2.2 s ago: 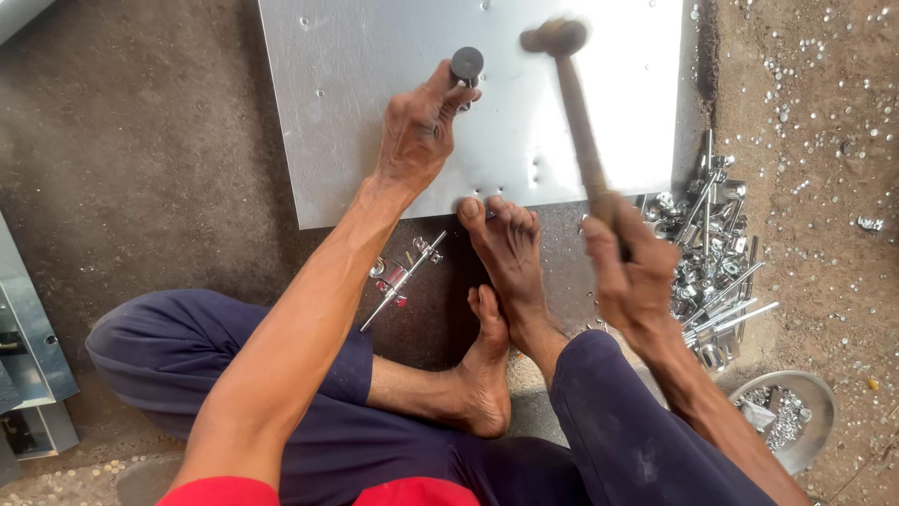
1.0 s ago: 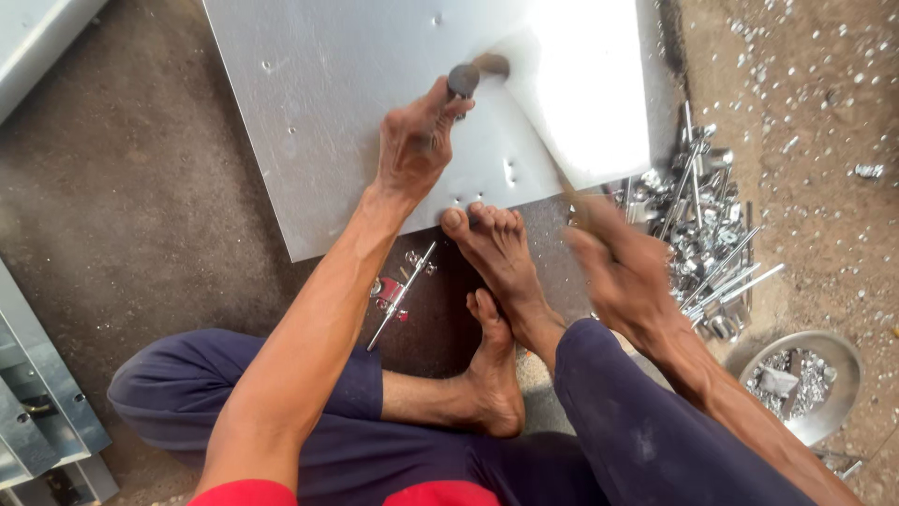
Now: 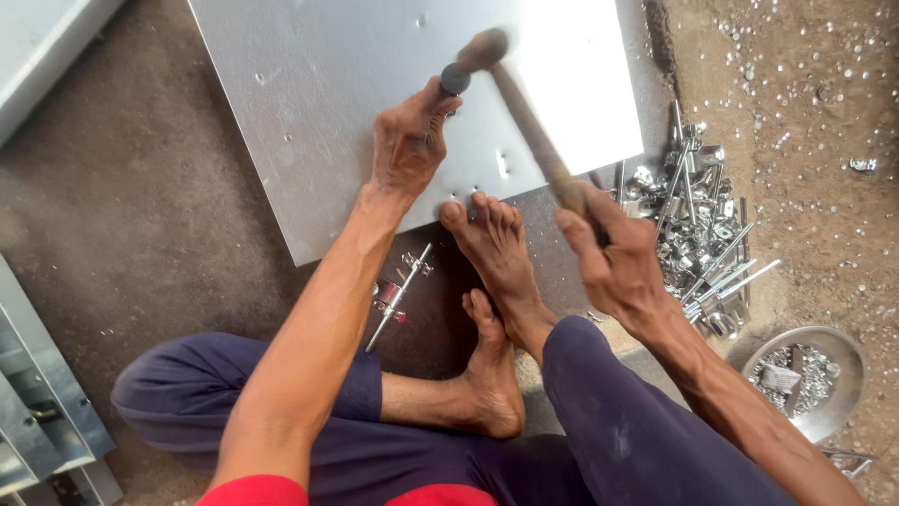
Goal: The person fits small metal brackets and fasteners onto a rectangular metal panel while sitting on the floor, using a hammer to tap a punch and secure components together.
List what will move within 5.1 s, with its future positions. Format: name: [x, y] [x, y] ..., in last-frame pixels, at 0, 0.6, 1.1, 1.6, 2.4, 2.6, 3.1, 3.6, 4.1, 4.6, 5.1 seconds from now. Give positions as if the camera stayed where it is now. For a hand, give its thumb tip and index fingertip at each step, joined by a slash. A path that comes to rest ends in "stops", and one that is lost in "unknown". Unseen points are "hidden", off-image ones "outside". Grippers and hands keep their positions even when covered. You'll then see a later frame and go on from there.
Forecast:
wooden-handled hammer: [531, 134] [599, 287] [574, 276] stops
round-headed steel punch: [452, 89] [411, 266] [453, 322] stops
small chrome latch catch with loop: [369, 288] [369, 288] [369, 288] [369, 288] [369, 288] [369, 288] [410, 255] [529, 220] [524, 235] [515, 213] [480, 169]
left hand: [454, 97]/[451, 76] [419, 244]/[423, 237] [406, 276]/[359, 232] [405, 315]/[387, 280] [285, 333]/[273, 308] [222, 337]/[211, 305] [403, 283]/[390, 252] [534, 242]/[528, 228] [510, 251]/[513, 236] [493, 218]/[495, 200] [457, 164]/[458, 155]
right hand: [582, 217]/[575, 207] [630, 337]/[637, 308] [583, 213]/[580, 185] [611, 261]/[615, 250] [422, 232]/[420, 210] [432, 218]/[454, 207] [627, 233]/[633, 231] [557, 244]/[556, 240] [559, 242]/[551, 227] [530, 203]/[533, 191] [494, 171]/[480, 141]

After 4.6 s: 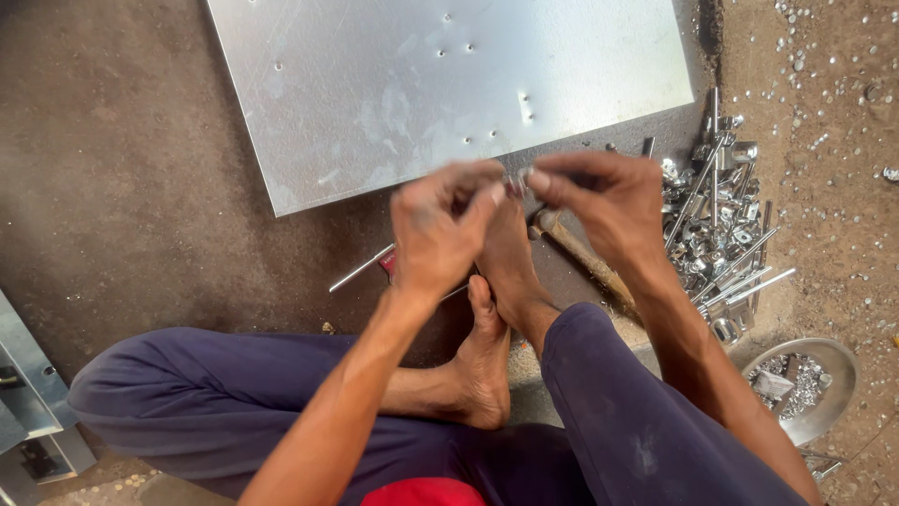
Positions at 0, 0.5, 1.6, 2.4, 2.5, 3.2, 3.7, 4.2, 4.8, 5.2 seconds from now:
wooden-handled hammer: [587, 261] [587, 261] [587, 261] [587, 261] [587, 261] [587, 261] [570, 265] [495, 153] [608, 238] outside
rectangular metal panel: [452, 70] [452, 70] [427, 29] outside outside [328, 45] [315, 44] [312, 59] [326, 57] [318, 31]
dark iron anvil block: hidden hidden hidden [446, 149] [423, 146] [430, 145] stops
small chrome latch catch with loop: [514, 186] [478, 133] hidden hidden hidden hidden hidden hidden hidden hidden
left hand: [493, 190]/[496, 170] [456, 124]/[457, 115] [454, 131]/[463, 134] [354, 13]/[372, 19] outside [389, 190]/[394, 184] [370, 160]/[370, 148] [365, 161]/[366, 145] [372, 163]/[369, 145] [350, 138]/[358, 143]
right hand: [535, 176]/[539, 163] [497, 136]/[484, 99] [488, 97]/[478, 133] [409, 116]/[434, 70] [391, 83]/[417, 40] [431, 230]/[422, 201] [402, 237]/[383, 217] [513, 230]/[510, 228] [431, 237]/[427, 227] [494, 110]/[530, 85]

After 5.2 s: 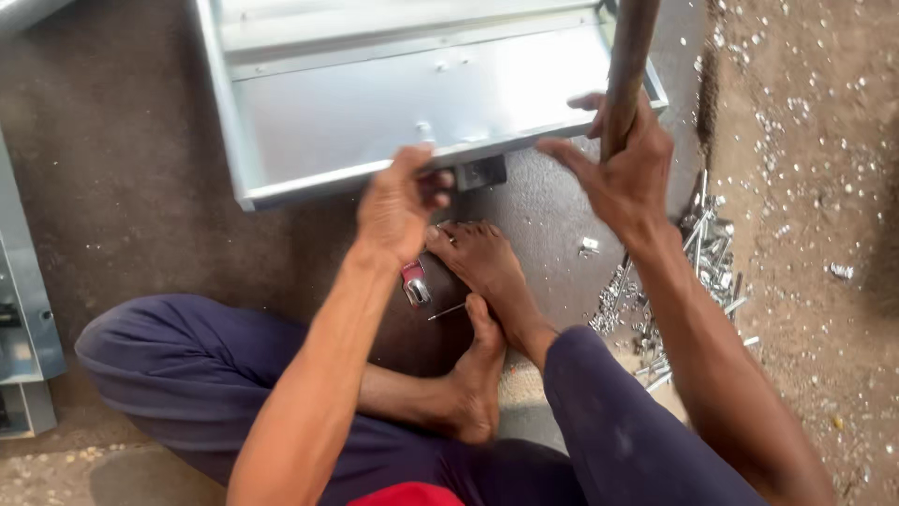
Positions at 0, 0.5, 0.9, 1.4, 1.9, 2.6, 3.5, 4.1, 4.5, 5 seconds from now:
wooden-handled hammer: [628, 70] [632, 84] [602, 201] [616, 227] [582, 279] [571, 269] stops
rectangular metal panel: [428, 70] [470, 58] [507, 84] [497, 93] [479, 74] [492, 82] [492, 82] [492, 82] [492, 82] [503, 71]
small chrome guide bracket: hidden hidden hidden hidden hidden [571, 235] [569, 228] [568, 227] [566, 240] [558, 217]
left hand: [427, 159]/[429, 165] [483, 167]/[470, 160] [481, 176]/[458, 148] [471, 176]/[446, 147] [495, 188]/[478, 191] [568, 240]/[564, 206] [563, 238]/[560, 230] [560, 240]/[559, 234] [555, 240]/[561, 228] [522, 155]/[547, 115]
right hand: [557, 158]/[590, 143] [595, 165]/[603, 170] [594, 267]/[585, 286] [462, 263]/[452, 244] [596, 328]/[609, 335] [633, 236]/[641, 218] [605, 249]/[600, 245] [578, 248]/[575, 239] [575, 248]/[572, 233] [578, 227]/[574, 206]

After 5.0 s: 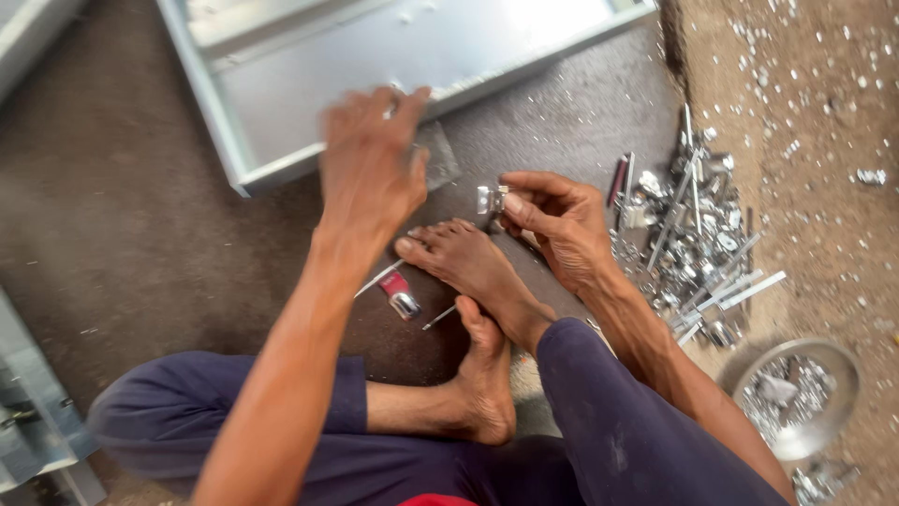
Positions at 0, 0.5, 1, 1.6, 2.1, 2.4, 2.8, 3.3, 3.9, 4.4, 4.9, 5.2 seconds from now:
wooden-handled hammer: [531, 249] [531, 249] [531, 249] [531, 249] [531, 249] [531, 249] [531, 249] [560, 275] [513, 194] [566, 190] [556, 249] [513, 175]
rectangular metal panel: [386, 56] outside outside [479, 37] [413, 44] [411, 16] [381, 87] [423, 91] [425, 97] [418, 99] [398, 61] [455, 27]
small chrome guide bracket: [490, 200] outside outside hidden hidden hidden hidden hidden hidden hidden hidden hidden
left hand: [422, 145]/[432, 96] outside outside [396, 97]/[419, 45] [389, 172]/[403, 164] [368, 139]/[379, 139] [410, 215]/[418, 213] [406, 219]/[386, 198] [412, 220]/[393, 200] [412, 220]/[393, 198] [388, 188]/[397, 175] [349, 103]/[365, 102]
right hand: [511, 206]/[506, 184] outside outside [475, 78]/[442, 78] [457, 136]/[449, 138] [455, 125]/[455, 118] [510, 196]/[528, 176] [576, 314]/[577, 280] [523, 258]/[538, 273] [536, 265]/[537, 261] [575, 292]/[593, 282] [397, 170]/[409, 123]

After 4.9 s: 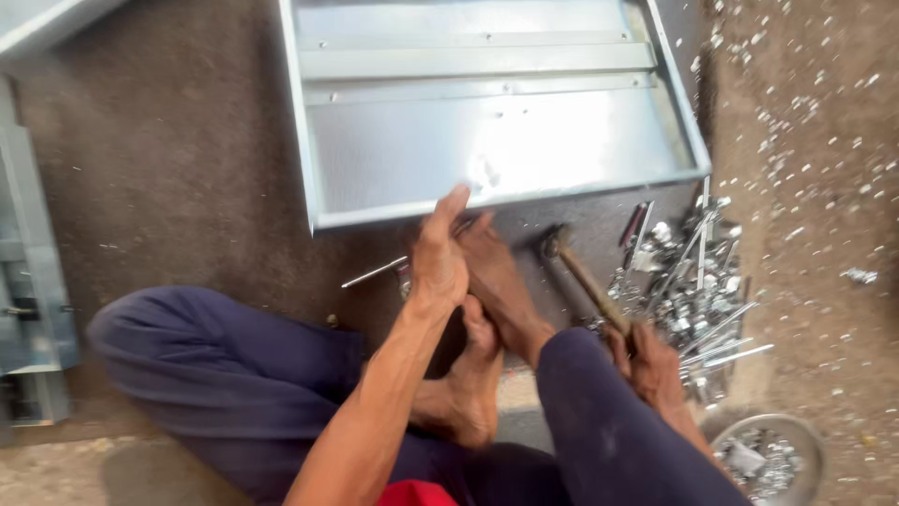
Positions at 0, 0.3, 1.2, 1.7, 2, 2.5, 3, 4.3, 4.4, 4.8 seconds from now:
wooden-handled hammer: [590, 288] [571, 210] [578, 249] [582, 267] [560, 246] [531, 227] [609, 266] [621, 295] stops
rectangular metal panel: [492, 91] [550, 71] [518, 85] [516, 88] [511, 89] [511, 75] [519, 59] [512, 134] stops
dark iron anvil block: hidden [504, 183] [460, 205] [460, 205] [460, 205] [460, 205] [460, 205] hidden hidden hidden
sliding bolt rod with red-labelled hasp: [391, 268] [391, 268] [391, 268] [391, 268] [391, 268] [391, 268] [391, 268] [387, 305] [365, 271] [434, 163]
left hand: [463, 197]/[469, 188] [466, 115]/[470, 117] [366, 129]/[333, 117] [404, 155]/[360, 154] [399, 160]/[368, 159] [401, 151]/[362, 151] [392, 152]/[344, 150] [407, 262]/[405, 250] [372, 245]/[363, 232] [448, 140]/[449, 129]
right hand: [603, 331]/[619, 326] [468, 184]/[486, 146] [504, 198]/[497, 174] [602, 322]/[620, 305] [577, 324]/[576, 311] [475, 234]/[477, 216] [519, 276]/[529, 263] [596, 286]/[583, 290] [642, 296]/[635, 293] [651, 296]/[655, 294]

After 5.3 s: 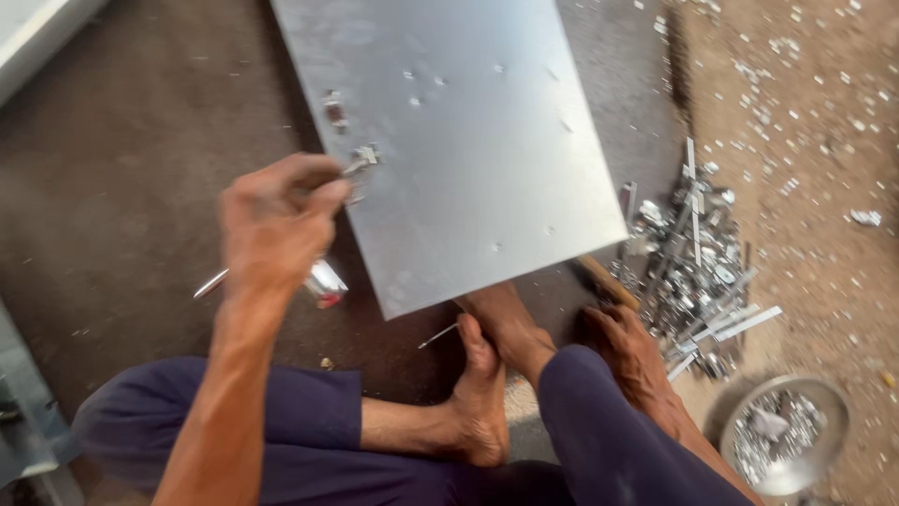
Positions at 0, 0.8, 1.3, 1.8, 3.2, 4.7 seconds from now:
rectangular metal panel: [452, 134] [452, 134] [452, 134] [452, 134] [452, 134] [632, 41]
sliding bolt rod with red-labelled hasp: [288, 232] [360, 99] [363, 94] [364, 97] [357, 105] hidden
left hand: [350, 183]/[345, 162] [425, 79]/[430, 74] [400, 96]/[388, 88] [396, 97]/[383, 89] [389, 99]/[392, 87] [495, 252]/[613, 161]
right hand: [593, 330]/[586, 302] [566, 148]/[573, 148] [407, 64]/[410, 68] [397, 66]/[408, 75] [405, 101]/[438, 61] [744, 141]/[695, 107]

